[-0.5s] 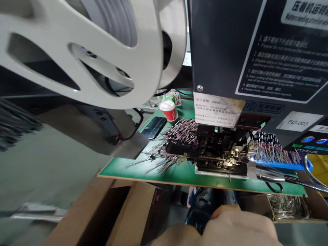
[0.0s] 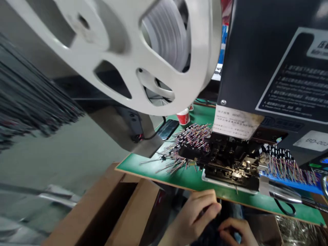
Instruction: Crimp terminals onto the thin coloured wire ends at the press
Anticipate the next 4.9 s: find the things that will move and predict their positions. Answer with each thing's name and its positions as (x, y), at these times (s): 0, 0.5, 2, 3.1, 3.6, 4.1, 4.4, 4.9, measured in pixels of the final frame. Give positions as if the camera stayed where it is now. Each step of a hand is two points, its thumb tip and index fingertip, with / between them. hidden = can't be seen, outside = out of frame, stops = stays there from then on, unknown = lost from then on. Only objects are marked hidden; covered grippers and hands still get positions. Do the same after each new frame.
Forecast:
thin multicoloured wire harness: hidden hidden (238, 208) (243, 206) (233, 203) (232, 202) (229, 202) (235, 200)
left hand: (212, 196)/(205, 214) (183, 160)/(185, 158) (243, 232)/(234, 216) (237, 200)/(238, 201) (235, 198)/(230, 204) (232, 191)/(230, 197) (227, 198)/(227, 209) (231, 193)/(229, 203)

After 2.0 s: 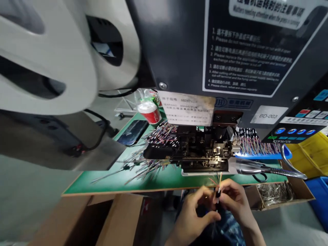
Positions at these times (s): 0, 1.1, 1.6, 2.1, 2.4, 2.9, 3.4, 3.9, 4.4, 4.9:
thin multicoloured wire harness: (218, 195) (222, 191) (212, 192) (212, 191) (210, 192) (214, 188) (215, 183) (212, 183) (211, 177) (211, 177)
left hand: (223, 214)/(215, 202) (215, 188)/(218, 188) (213, 187)/(209, 193) (210, 181)/(209, 187) (207, 189)/(207, 199) (208, 184)/(208, 193) (216, 194)/(216, 192) (214, 190)/(215, 193) (214, 180)/(216, 181) (213, 181)/(216, 179)
right hand: (217, 195)/(214, 193) (222, 192)/(217, 198) (214, 195)/(211, 190) (209, 195)/(209, 192) (213, 194)/(205, 195) (213, 193)/(213, 185) (215, 188)/(217, 182) (214, 173)/(212, 175) (213, 167)/(210, 169) (213, 166)/(210, 167)

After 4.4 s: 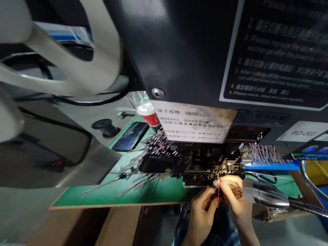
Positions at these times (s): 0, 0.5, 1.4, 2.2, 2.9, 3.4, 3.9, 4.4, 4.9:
left hand: (221, 196)/(222, 196) (219, 196)/(223, 194) (221, 198)/(224, 196) (221, 207)/(222, 210) (222, 200)/(224, 201) (219, 212)/(220, 213) (222, 200)/(220, 205) (221, 202)/(222, 204) (222, 204)/(223, 206)
right hand: (220, 181)/(216, 182) (220, 181)/(216, 180) (222, 182)/(217, 181) (220, 187)/(218, 190) (221, 180)/(217, 179) (220, 187)/(219, 193) (221, 181)/(217, 179) (221, 182)/(216, 179) (222, 184)/(217, 183)

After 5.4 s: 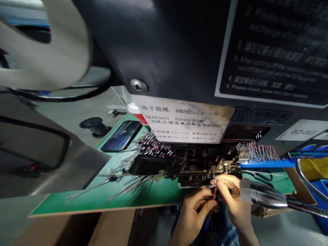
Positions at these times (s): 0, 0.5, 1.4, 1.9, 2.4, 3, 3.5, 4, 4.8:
left hand: (218, 200)/(218, 204) (218, 211)/(217, 212) (218, 210)/(216, 213) (218, 199)/(217, 206) (217, 199)/(216, 206) (214, 200)/(218, 205) (211, 197)/(219, 198) (211, 197)/(217, 201) (213, 199)/(217, 203)
right hand: (217, 181)/(212, 179) (218, 186)/(216, 186) (218, 185)/(214, 186) (217, 182)/(213, 181) (217, 182)/(213, 179) (219, 182)/(216, 183) (220, 179)/(215, 179) stops

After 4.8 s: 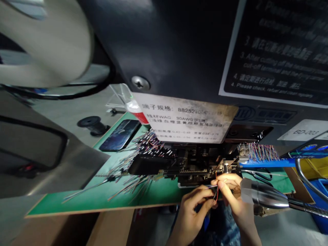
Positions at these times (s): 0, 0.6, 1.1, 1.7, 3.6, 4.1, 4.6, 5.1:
thin multicoloured wire harness: hidden hidden hidden hidden hidden hidden (145, 205) (209, 206)
left hand: (213, 198)/(217, 203) (216, 204)/(215, 211) (217, 199)/(217, 207) (215, 205)/(217, 209) (153, 183)/(153, 176) (153, 177)/(155, 175) (138, 207)/(134, 211) (202, 220)/(204, 237)
right hand: (218, 180)/(214, 180) (217, 185)/(214, 187) (219, 180)/(214, 178) (220, 193)/(215, 186) unknown

